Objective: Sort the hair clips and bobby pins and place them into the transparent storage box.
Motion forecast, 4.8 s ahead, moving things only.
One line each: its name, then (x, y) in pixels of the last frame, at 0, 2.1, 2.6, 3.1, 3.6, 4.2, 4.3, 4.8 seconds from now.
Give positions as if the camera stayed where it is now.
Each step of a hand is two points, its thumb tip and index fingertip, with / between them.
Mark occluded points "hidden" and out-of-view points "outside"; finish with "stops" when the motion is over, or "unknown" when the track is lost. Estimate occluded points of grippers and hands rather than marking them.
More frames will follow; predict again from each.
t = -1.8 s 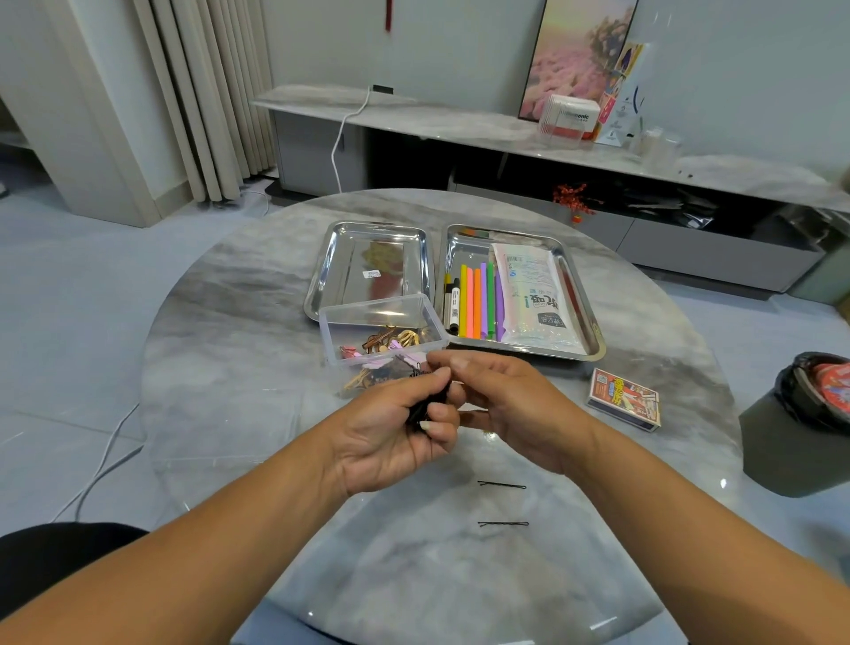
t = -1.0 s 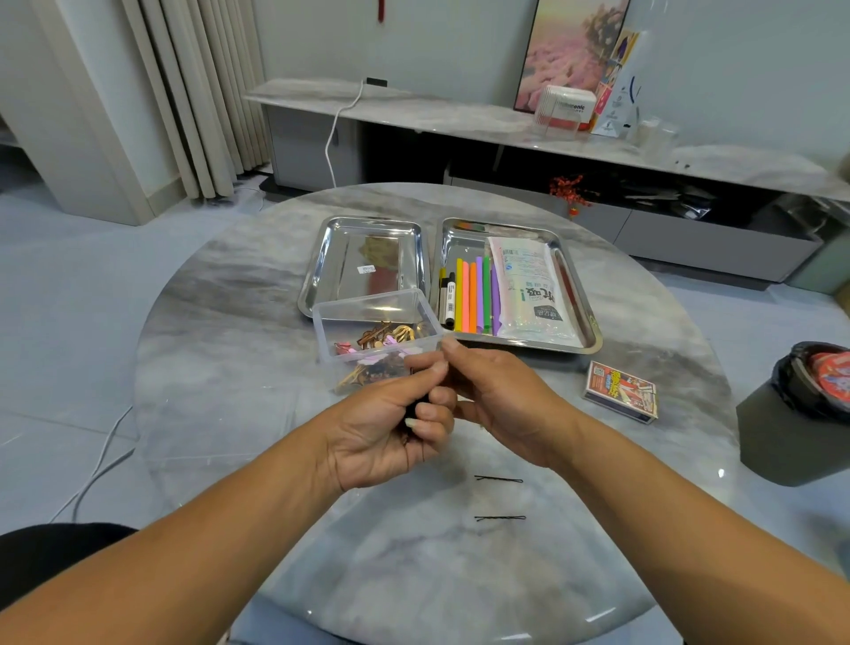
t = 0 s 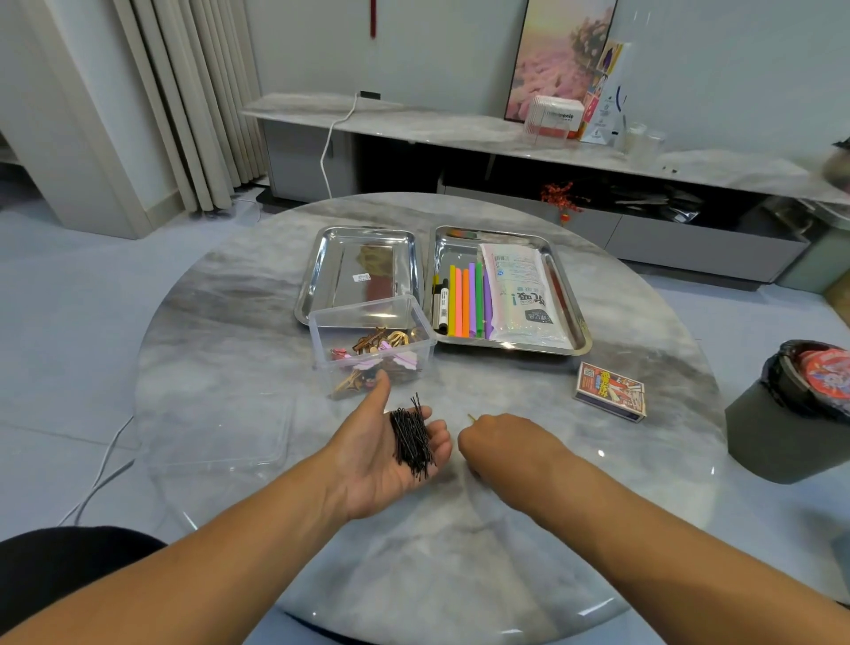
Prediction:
bundle of black bobby pins: (412, 439) hidden (423, 418) (430, 429) (437, 440) (435, 446) (435, 441) (437, 404)
left hand: (386, 368)/(431, 410) (457, 415)/(458, 397) (451, 397)/(434, 414) (448, 387)/(466, 389) (452, 365)/(473, 366) (440, 371)/(464, 364) (436, 360)/(465, 362) (426, 348)/(459, 339)
right hand: (491, 452)/(484, 461) (412, 448)/(416, 386) (420, 463)/(435, 381) (444, 379)/(427, 346) (431, 385)/(422, 334) (426, 373)/(410, 338) (417, 382)/(416, 330) (443, 357)/(426, 316)

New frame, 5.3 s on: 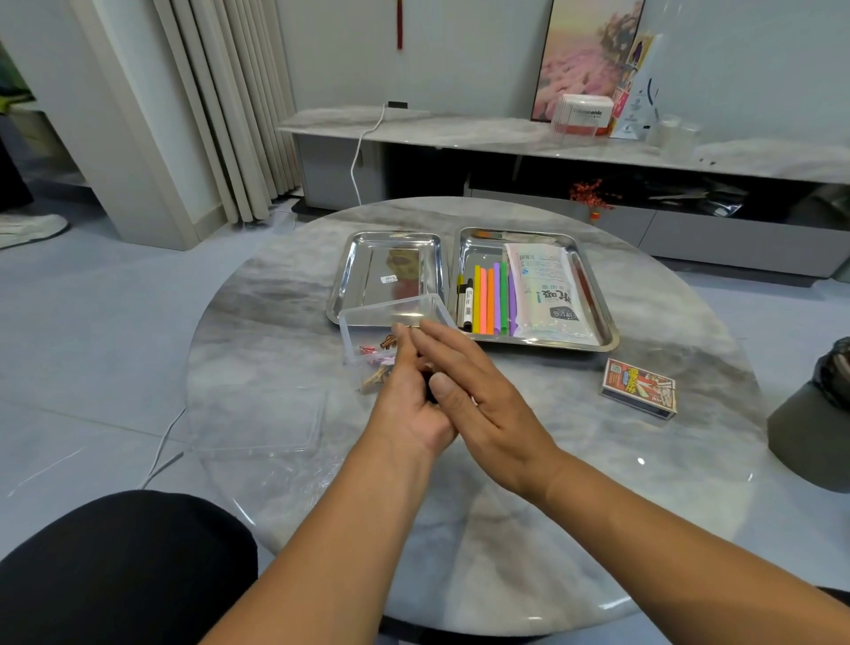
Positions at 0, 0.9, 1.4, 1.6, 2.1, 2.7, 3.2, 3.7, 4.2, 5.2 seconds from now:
bundle of black bobby pins: (429, 386) (424, 378) (432, 405) (434, 419) (443, 409) (442, 410) (443, 392) (424, 399) (439, 377) (427, 415)
left hand: (418, 326)/(452, 337) (398, 321)/(429, 340) (427, 319)/(441, 340) (470, 362)/(459, 361) (479, 364)/(464, 369) (480, 381)/(473, 367) (475, 378)/(471, 372) (472, 371)/(469, 366) (498, 374)/(470, 378) (462, 382)/(449, 376)
right hand: (432, 375)/(413, 332) (428, 402)/(423, 386) (424, 437)/(431, 312) (428, 454)/(416, 340) (427, 433)/(421, 349) (428, 442)/(422, 377) (433, 417)/(419, 343) (431, 398)/(418, 334) (463, 332)/(449, 342) (416, 431)/(405, 362)

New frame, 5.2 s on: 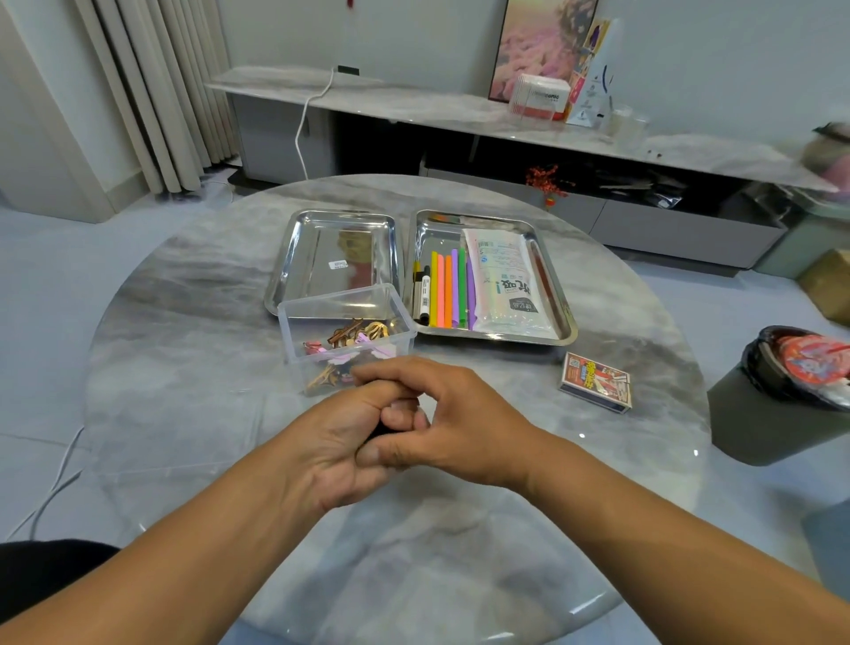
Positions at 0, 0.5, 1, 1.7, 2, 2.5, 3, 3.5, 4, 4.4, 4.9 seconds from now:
bundle of black bobby pins: (381, 430) (383, 430) (387, 405) (363, 436) (371, 443) (370, 402) (355, 375) (362, 370) (362, 363) (370, 366) (361, 391)
yellow rubber band: (456, 419) (456, 419) (437, 397) (408, 365) (419, 358) (417, 347) (415, 336) (413, 340) (419, 343) (414, 346) (406, 350)
left hand: (420, 388)/(407, 385) (421, 366)/(418, 373) (437, 388)/(427, 405) (401, 377)/(398, 374) (416, 372)/(405, 373) (394, 353)/(387, 372) (398, 344)/(399, 353) (402, 348)/(406, 352) (401, 345)/(404, 353) (408, 351)/(409, 360) (389, 355)/(391, 356)
right hand: (368, 449)/(355, 368) (465, 385)/(470, 384) (429, 381)/(423, 390) (433, 344)/(424, 347) (450, 332)/(442, 335) (410, 356)/(408, 354) (427, 336)/(422, 325) (422, 340)/(412, 342) (426, 342)/(419, 333) (409, 378)/(417, 379) (478, 312)/(461, 308)

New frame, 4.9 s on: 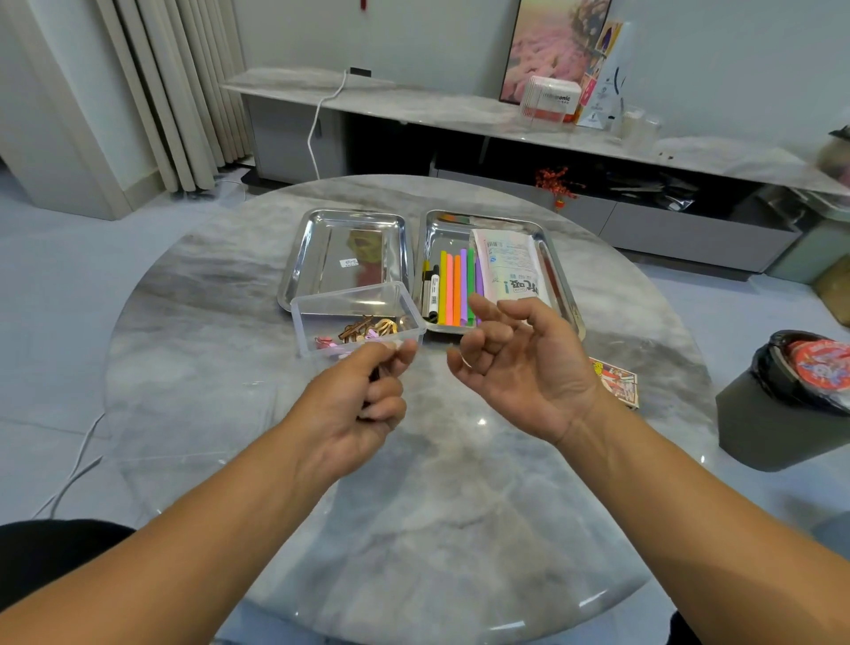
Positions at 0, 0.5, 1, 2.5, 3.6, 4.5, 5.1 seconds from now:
bundle of black bobby pins: (372, 384) (341, 351) (370, 353) (392, 381) (379, 368) (425, 396) (425, 379)
yellow rubber band: (417, 344) (410, 348) hidden (423, 361) (429, 383) (419, 395) (421, 370)
left hand: (400, 350)/(401, 351) (373, 306)/(374, 306) (417, 365)/(424, 328) (413, 372)/(416, 359) (415, 358)/(408, 342) (466, 440)/(423, 295) (462, 445)/(429, 280)
right hand: (488, 309)/(471, 305) (414, 369)/(419, 379) (421, 379)/(422, 377) (431, 361)/(427, 371) (439, 361)/(416, 340) (413, 418)/(406, 390) (406, 386)/(410, 380)

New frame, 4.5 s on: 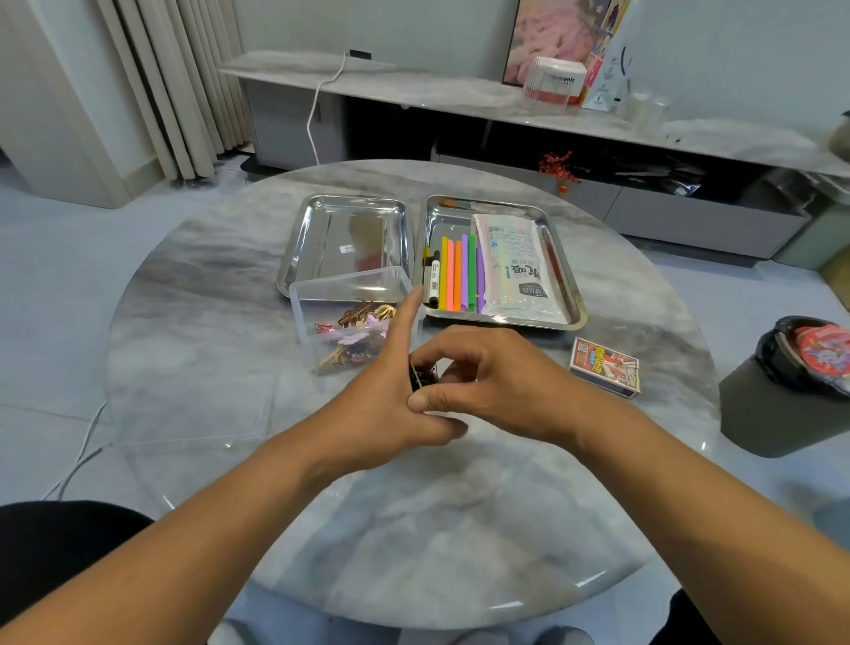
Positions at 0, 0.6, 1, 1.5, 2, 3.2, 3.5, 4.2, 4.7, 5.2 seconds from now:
bundle of black bobby pins: (424, 379) (423, 362) (406, 369) (412, 399) (401, 363) (411, 376) (416, 375) (409, 371) (404, 374) (405, 379)
yellow rubber band: (417, 378) (419, 353) (423, 362) (407, 380) hidden (406, 380) (418, 370) (409, 362) stops
left hand: (464, 423)/(421, 278) (460, 427)/(427, 262) (425, 284)/(458, 345) (444, 441)/(440, 426) (443, 388)/(425, 384) (471, 421)/(435, 402) (429, 300)/(443, 381) (388, 292)/(471, 349) (384, 298)/(468, 353) (412, 324)/(451, 362)
right hand: (411, 400)/(404, 373) (404, 368)/(408, 363) (414, 347)/(413, 351) (409, 378)/(409, 382) (419, 343)/(391, 322) (412, 355)/(395, 344) (423, 337)/(393, 340) (422, 368)/(427, 371) (418, 373)/(420, 371) (421, 363)/(428, 364)

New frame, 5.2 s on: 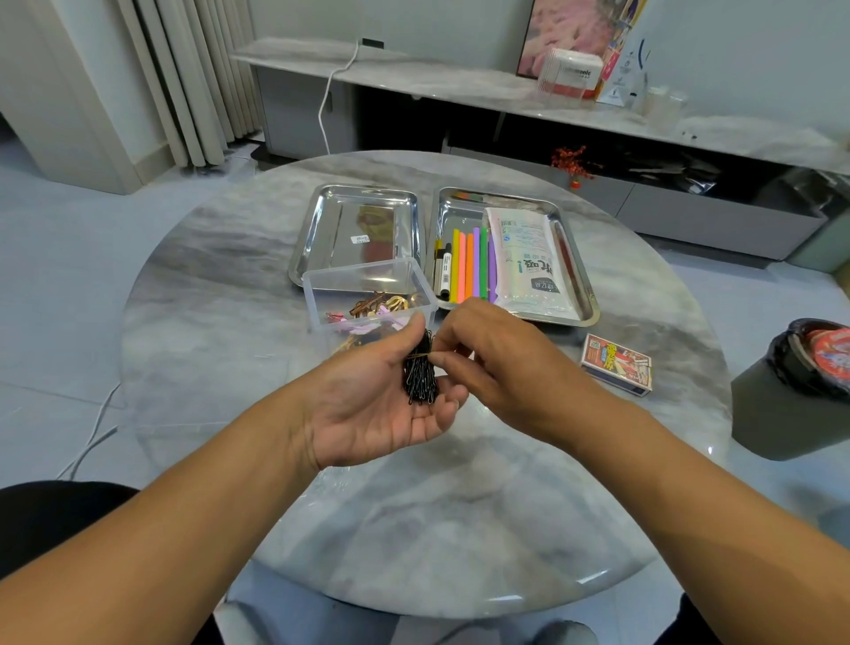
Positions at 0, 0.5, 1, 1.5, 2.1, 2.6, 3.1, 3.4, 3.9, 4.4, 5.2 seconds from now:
bundle of black bobby pins: (420, 370) (420, 367) (418, 357) (434, 387) (440, 376) (436, 399) (435, 404) (435, 398) (422, 378) (418, 342) (416, 347)
yellow rubber band: (421, 355) (418, 348) (435, 355) hidden hidden hidden hidden hidden hidden (418, 344) (423, 332)
left hand: (429, 315)/(466, 354) (440, 327)/(476, 341) (440, 374)/(439, 368) (451, 370)/(463, 364) (406, 282)/(475, 345) (382, 297)/(487, 347) (382, 300)/(489, 350) (388, 307)/(481, 341) (395, 281)/(479, 321) (483, 394)/(480, 320) (434, 367)/(460, 282)
right hand: (436, 355)/(442, 356) (440, 344)/(444, 347) (443, 359)/(448, 363) (395, 425)/(391, 338) (398, 401)/(397, 340) (400, 436)/(392, 344) (407, 413)/(396, 341) (409, 408)/(393, 337) (411, 388)/(403, 324) (441, 355)/(443, 344) (451, 334)/(452, 338)

